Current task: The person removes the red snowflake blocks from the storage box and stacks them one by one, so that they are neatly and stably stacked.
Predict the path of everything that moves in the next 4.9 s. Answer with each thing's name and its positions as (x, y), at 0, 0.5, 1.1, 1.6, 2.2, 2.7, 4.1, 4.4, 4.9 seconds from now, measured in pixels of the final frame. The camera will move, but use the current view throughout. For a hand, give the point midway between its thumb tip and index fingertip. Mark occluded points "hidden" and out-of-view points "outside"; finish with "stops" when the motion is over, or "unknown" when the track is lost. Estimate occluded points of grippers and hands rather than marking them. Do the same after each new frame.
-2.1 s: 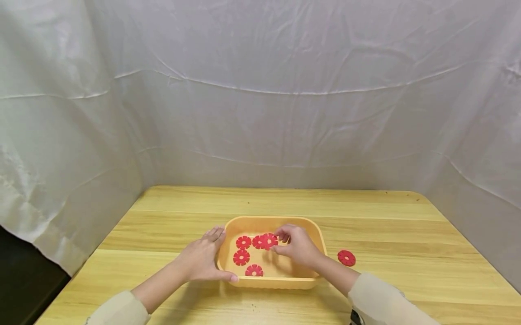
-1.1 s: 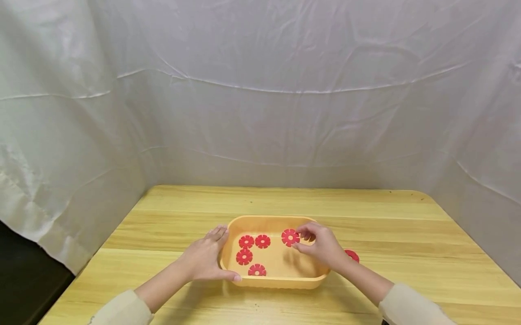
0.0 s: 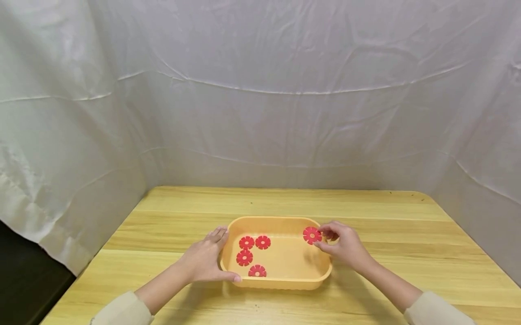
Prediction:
red snowflake block: (313, 236) (323, 233) (340, 238) (348, 246) (351, 253) (351, 256) stops
right hand: (318, 239) (328, 236) (345, 241) (354, 250) (356, 256) (357, 259) (356, 262) (357, 259) (356, 246)

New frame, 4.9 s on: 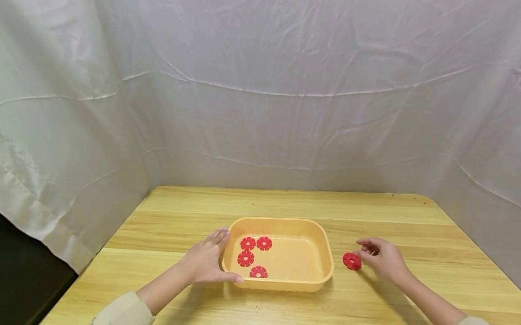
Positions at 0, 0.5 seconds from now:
right hand: (358, 248) (348, 238)

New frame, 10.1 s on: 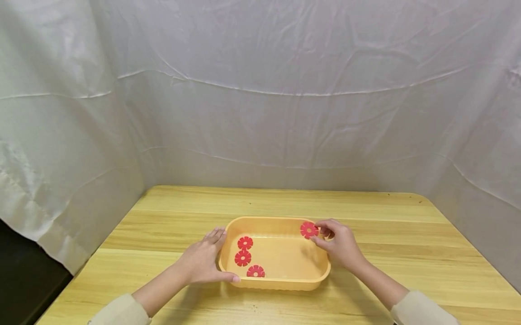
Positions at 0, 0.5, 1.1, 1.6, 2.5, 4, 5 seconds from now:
red snowflake block: (309, 230) (318, 232) (334, 235) (342, 241) (348, 256) stops
right hand: (315, 233) (323, 234) (339, 238) (348, 244) (353, 260) (356, 261) (347, 235)

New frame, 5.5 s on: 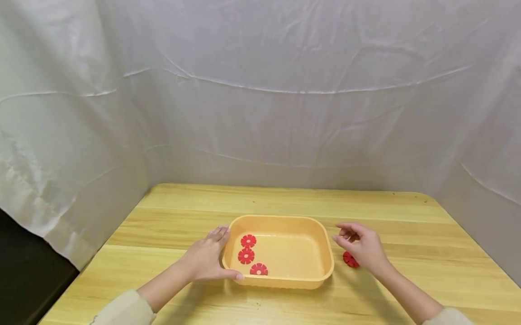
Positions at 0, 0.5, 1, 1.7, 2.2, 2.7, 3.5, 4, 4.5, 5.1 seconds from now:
right hand: (337, 233) (320, 229) (304, 230) (284, 235) (271, 240) (265, 249) (264, 269) stops

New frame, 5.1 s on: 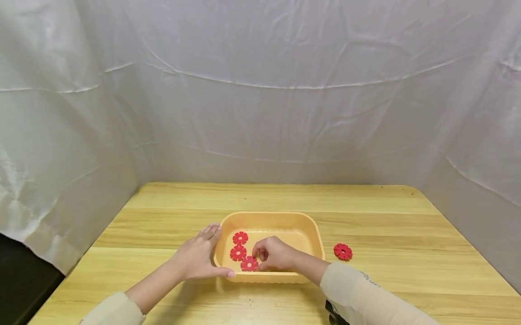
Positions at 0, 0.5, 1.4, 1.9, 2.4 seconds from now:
red snowflake block: (249, 265) (250, 265) (255, 260) (258, 248) (265, 239)
right hand: (256, 265) (257, 266) (261, 258) (264, 250) (272, 241)

